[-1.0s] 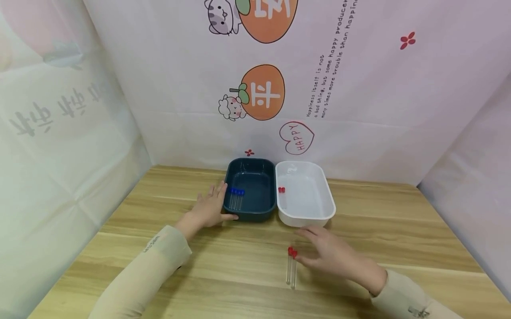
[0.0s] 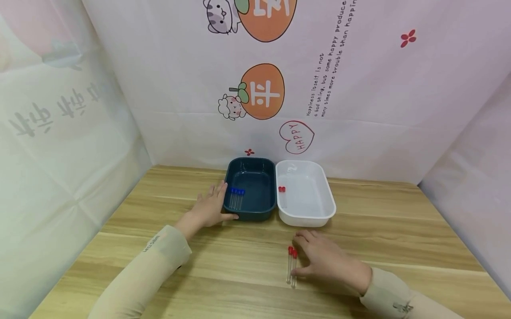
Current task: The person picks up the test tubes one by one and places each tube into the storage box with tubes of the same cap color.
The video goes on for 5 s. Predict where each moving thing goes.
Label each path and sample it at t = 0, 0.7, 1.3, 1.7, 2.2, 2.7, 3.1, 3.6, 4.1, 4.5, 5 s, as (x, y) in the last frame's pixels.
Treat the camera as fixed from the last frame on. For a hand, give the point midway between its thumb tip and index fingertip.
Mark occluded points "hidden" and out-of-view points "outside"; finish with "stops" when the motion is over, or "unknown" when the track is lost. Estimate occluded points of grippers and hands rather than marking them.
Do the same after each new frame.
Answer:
clear test tube with red cap: (289, 265) (289, 265) (288, 266) (288, 265) (288, 261) (291, 253) (294, 240) (298, 221) (297, 202) (296, 197) (296, 198)
right hand: (298, 256) (294, 263) (291, 265) (290, 264) (292, 258) (295, 250) (299, 237) (301, 220) (302, 202) stops

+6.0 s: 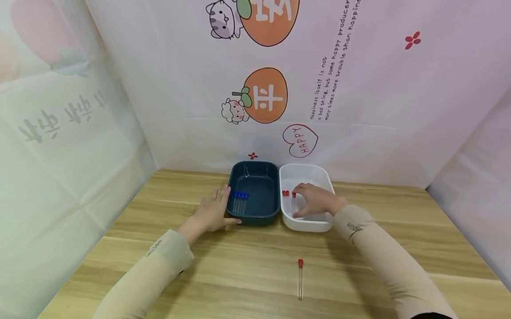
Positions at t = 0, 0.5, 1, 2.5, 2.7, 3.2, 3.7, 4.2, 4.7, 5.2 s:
right hand: (297, 205) (299, 202) (297, 203) (294, 199) (293, 197) (294, 193) (300, 196) (315, 214) (316, 236) (310, 255)

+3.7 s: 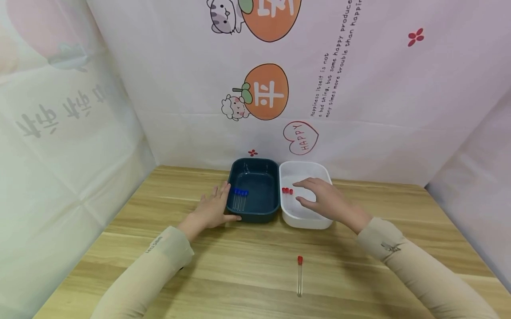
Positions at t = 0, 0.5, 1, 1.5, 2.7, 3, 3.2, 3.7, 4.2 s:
right hand: (300, 194) (316, 211) (316, 233) (310, 253) (304, 275) (302, 277) (301, 278) (300, 278) (303, 274)

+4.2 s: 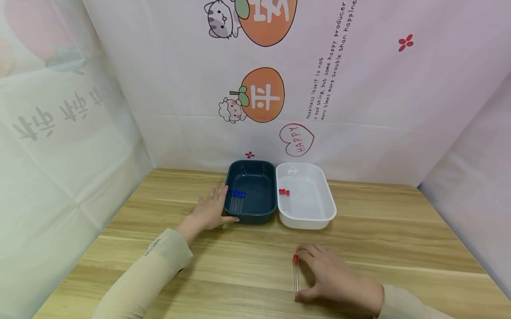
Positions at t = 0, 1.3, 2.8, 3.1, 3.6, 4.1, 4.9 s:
clear test tube with red cap: (296, 276) (305, 236) (311, 201) (306, 200) (301, 199) (298, 200) (295, 201)
right hand: (300, 273) (310, 234) (317, 201) (312, 200) (306, 199) (303, 201) (299, 202)

